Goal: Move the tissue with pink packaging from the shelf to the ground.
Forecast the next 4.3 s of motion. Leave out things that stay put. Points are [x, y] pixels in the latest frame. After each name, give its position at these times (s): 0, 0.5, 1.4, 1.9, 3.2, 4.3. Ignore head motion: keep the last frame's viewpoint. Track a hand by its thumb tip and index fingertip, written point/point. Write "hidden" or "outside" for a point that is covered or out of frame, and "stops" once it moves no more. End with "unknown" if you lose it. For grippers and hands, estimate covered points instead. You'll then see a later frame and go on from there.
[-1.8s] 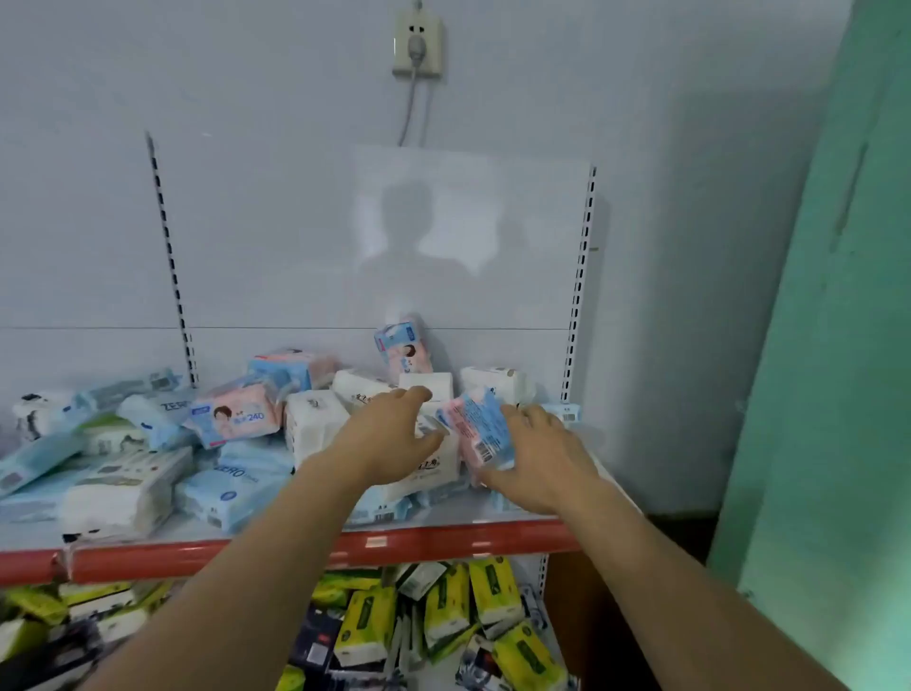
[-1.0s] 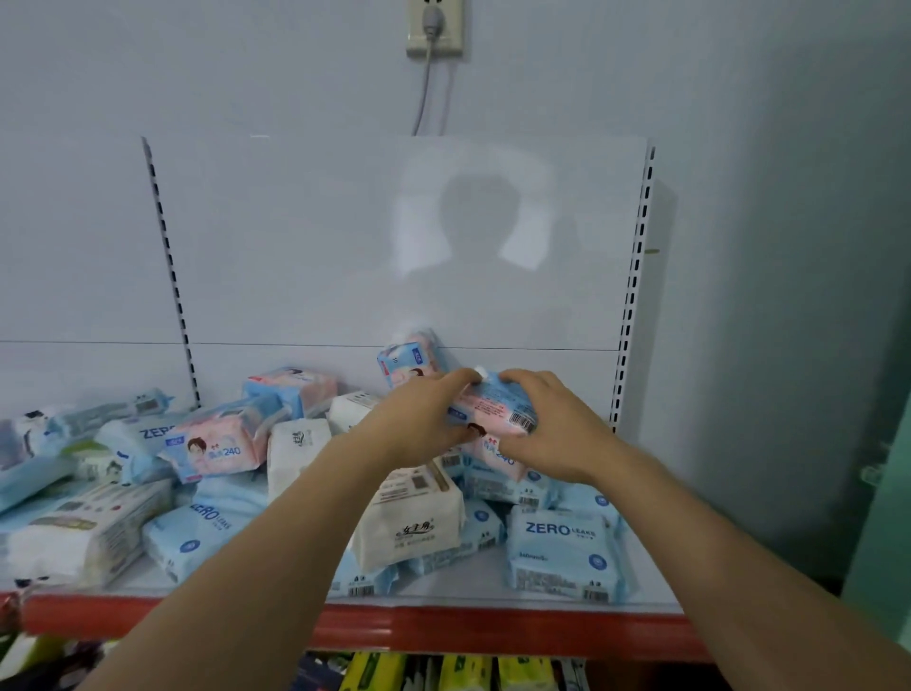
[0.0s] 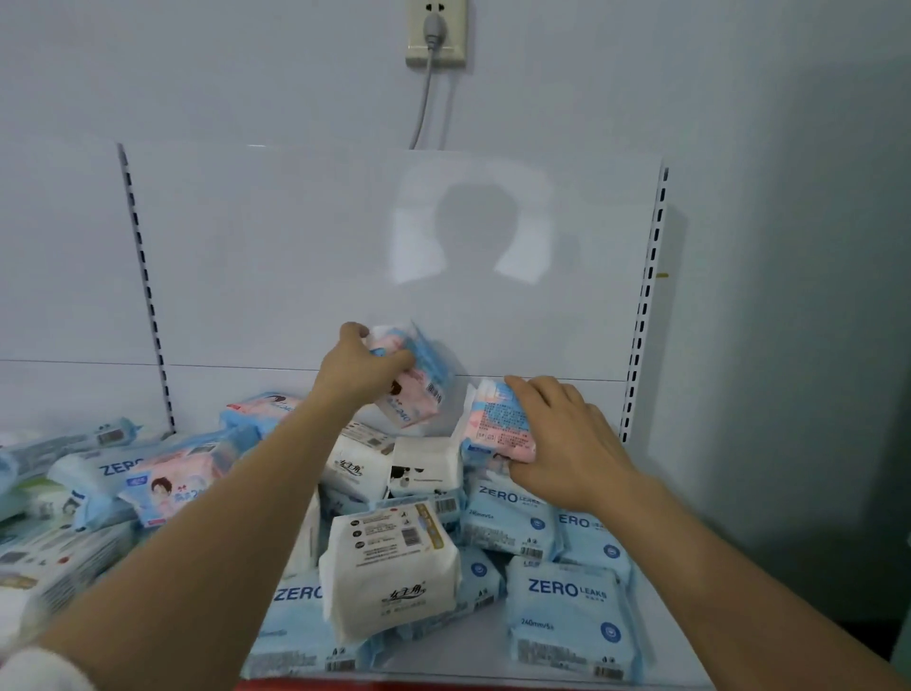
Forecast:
pink and blue tissue pack: [500, 423] [403, 400] hidden hidden outside outside
pink and blue tissue pack: [408, 375] [314, 397] outside hidden outside outside
left hand: [405, 355]/[371, 336] [304, 383]/[273, 348] outside unknown
right hand: [490, 455]/[505, 366] [380, 441]/[395, 350] outside outside outside outside

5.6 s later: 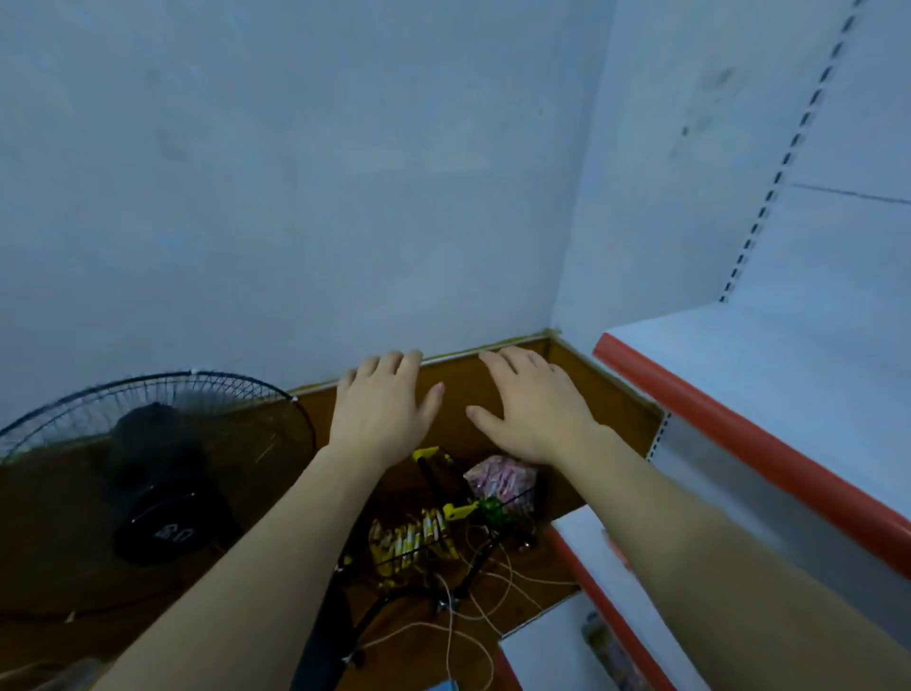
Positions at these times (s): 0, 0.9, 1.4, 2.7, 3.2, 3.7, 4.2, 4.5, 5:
pink and blue tissue pack: hidden hidden hidden hidden hidden hidden hidden outside [294, 686]
pink and blue tissue pack: hidden hidden hidden hidden hidden hidden hidden outside [342, 654]

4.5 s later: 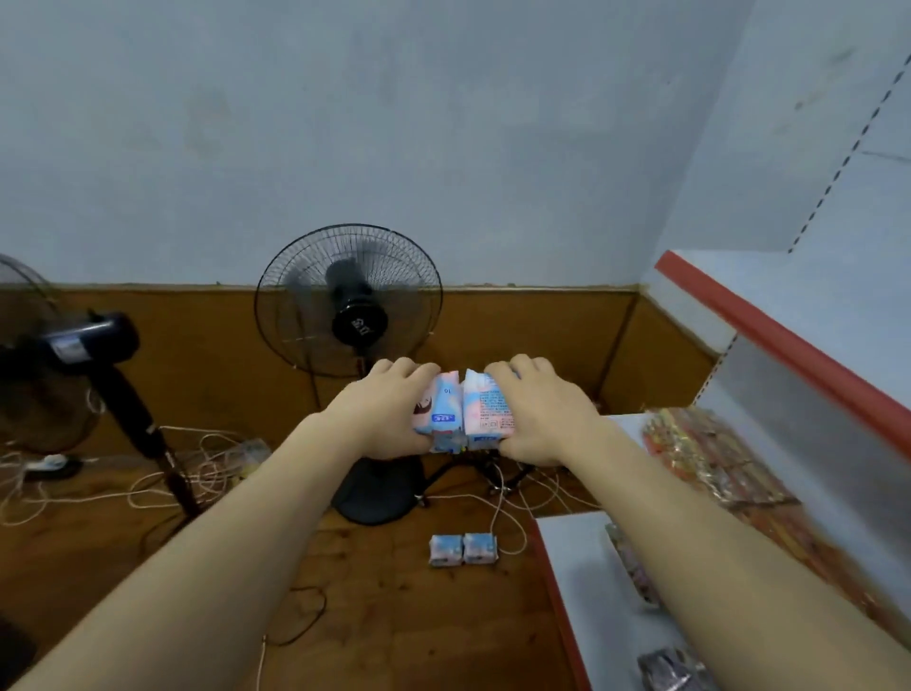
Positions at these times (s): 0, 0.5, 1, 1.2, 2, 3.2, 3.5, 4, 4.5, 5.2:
pink and blue tissue pack: [440, 410] [412, 427] [386, 500] [386, 523] [394, 533] [414, 392] hidden hidden hidden hidden
pink and blue tissue pack: [487, 407] [441, 423] [411, 495] [408, 510] [407, 514] [431, 383] hidden hidden hidden hidden
left hand: [440, 441]/[442, 359] [414, 443]/[402, 407] [386, 508]/[375, 484] [387, 531]/[378, 506] [398, 525]/[387, 509] [455, 281]/[446, 258] [498, 224]/[494, 201] [647, 207]/[654, 190] outside unknown
right hand: [489, 444]/[483, 365] [446, 443]/[445, 403] [413, 506]/[418, 479] [408, 521]/[415, 496] [408, 516]/[415, 492] [459, 283]/[471, 266] [509, 237]/[527, 219] [669, 220]/[717, 208] outside unknown

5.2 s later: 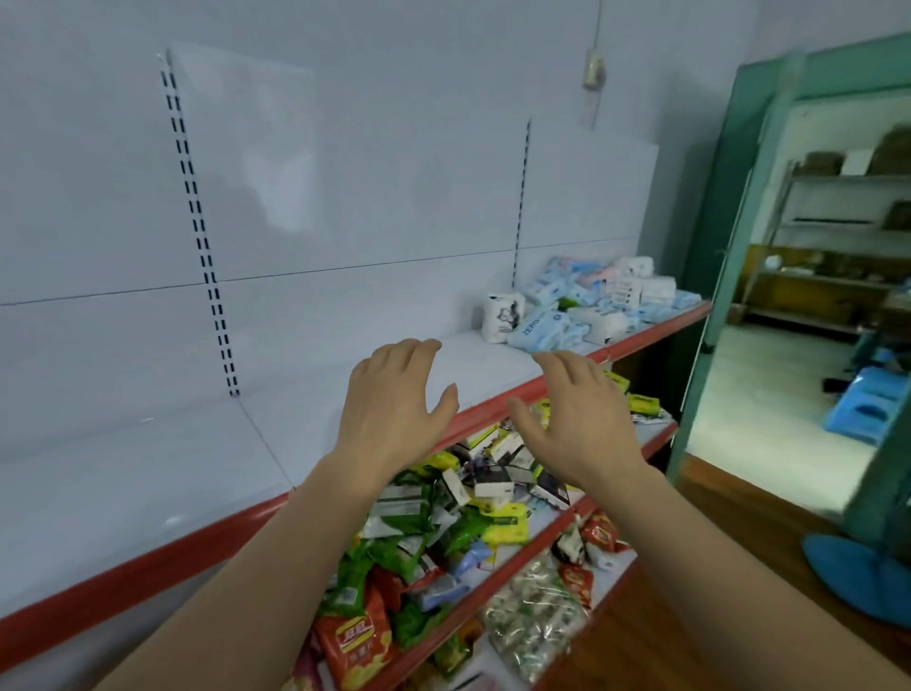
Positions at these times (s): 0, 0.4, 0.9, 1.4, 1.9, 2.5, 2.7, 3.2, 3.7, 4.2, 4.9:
pink and blue tissue pack: [595, 281] [595, 281] [595, 281] [595, 281] [598, 288] [593, 288] [598, 275] [587, 247] [610, 284] [703, 440] outside
pink and blue tissue pack: [568, 269] [568, 269] [568, 269] [568, 269] [568, 269] [562, 265] [569, 244] [574, 231] [589, 270] [646, 397] outside
left hand: [448, 386]/[429, 350] [549, 369]/[535, 336] [633, 309]/[619, 285] [616, 283]/[603, 262] [606, 295]/[588, 272] [602, 295]/[584, 270] [605, 282]/[594, 252] [590, 257]/[573, 231] [603, 302]/[577, 269] [659, 472]/[628, 423] outside
right hand: [513, 399]/[539, 359] [596, 377]/[620, 347] [679, 325]/[691, 297] [647, 292]/[651, 269] [611, 266]/[607, 249] [574, 273]/[560, 260] [581, 257]/[569, 226] [584, 246]/[577, 214] [582, 286]/[568, 251] [609, 434]/[582, 372] outside

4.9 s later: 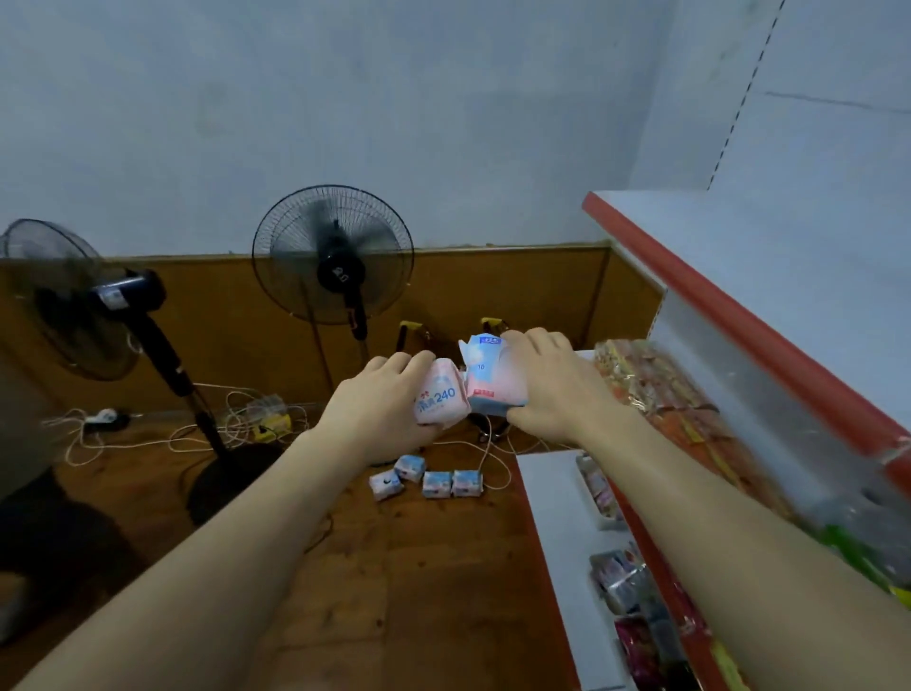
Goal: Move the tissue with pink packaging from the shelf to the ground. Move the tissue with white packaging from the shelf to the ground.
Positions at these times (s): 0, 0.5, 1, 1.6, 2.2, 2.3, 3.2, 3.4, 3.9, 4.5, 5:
pink and blue tissue pack: [440, 395] [411, 325] [434, 365] [444, 438] [447, 452] [447, 449] [444, 343] [444, 343] hidden hidden hidden
pink and blue tissue pack: [492, 373] [443, 317] [458, 358] [460, 434] [462, 452] [461, 448] [462, 341] [462, 341] hidden hidden hidden
left hand: [456, 419]/[440, 345] [422, 341]/[407, 303] [437, 374]/[427, 351] [447, 444]/[438, 428] [451, 458]/[444, 442] [451, 454]/[443, 439] [465, 272]/[457, 261] [474, 228]/[466, 217] [542, 142]/[540, 131] [791, 167]/[818, 138] outside
right hand: [495, 407]/[500, 328] [449, 345]/[455, 302] [458, 373]/[468, 345] [461, 445]/[466, 423] [460, 460]/[468, 440] [460, 452]/[467, 435] [470, 271]/[480, 263] [481, 229]/[493, 219] [546, 149]/[570, 133] [815, 183]/outside unknown

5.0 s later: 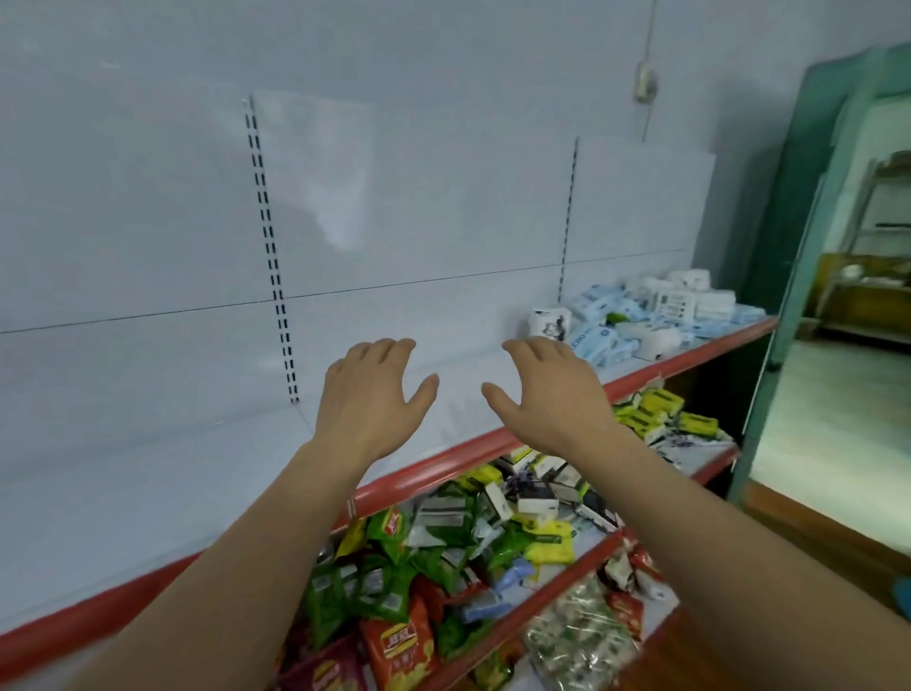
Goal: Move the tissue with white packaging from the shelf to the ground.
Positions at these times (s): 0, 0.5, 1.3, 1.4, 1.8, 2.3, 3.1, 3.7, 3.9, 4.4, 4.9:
white tissue pack: [676, 305] [676, 305] [676, 305] [676, 305] [676, 305] [675, 299] [684, 275] [665, 320] [684, 363] [784, 635] outside
white tissue pack: [715, 303] [715, 303] [715, 303] [715, 303] [715, 303] [708, 305] [691, 279] [648, 311] [652, 348] [713, 565] outside
left hand: [431, 373]/[409, 340] [565, 376]/[549, 343] [693, 333]/[675, 311] [694, 331]/[676, 309] [700, 301]/[690, 280] [683, 320]/[678, 284] [694, 286]/[674, 265] [687, 322]/[657, 310] [707, 357]/[666, 335] [828, 620]/[767, 603] outside
right hand: [488, 381]/[509, 341] [626, 381]/[655, 347] [748, 339]/[761, 317] [745, 337]/[755, 315] [742, 312]/[748, 290] [738, 310]/[709, 279] [709, 293]/[693, 262] [680, 324]/[656, 286] [688, 358]/[660, 315] [762, 562]/[732, 522] outside

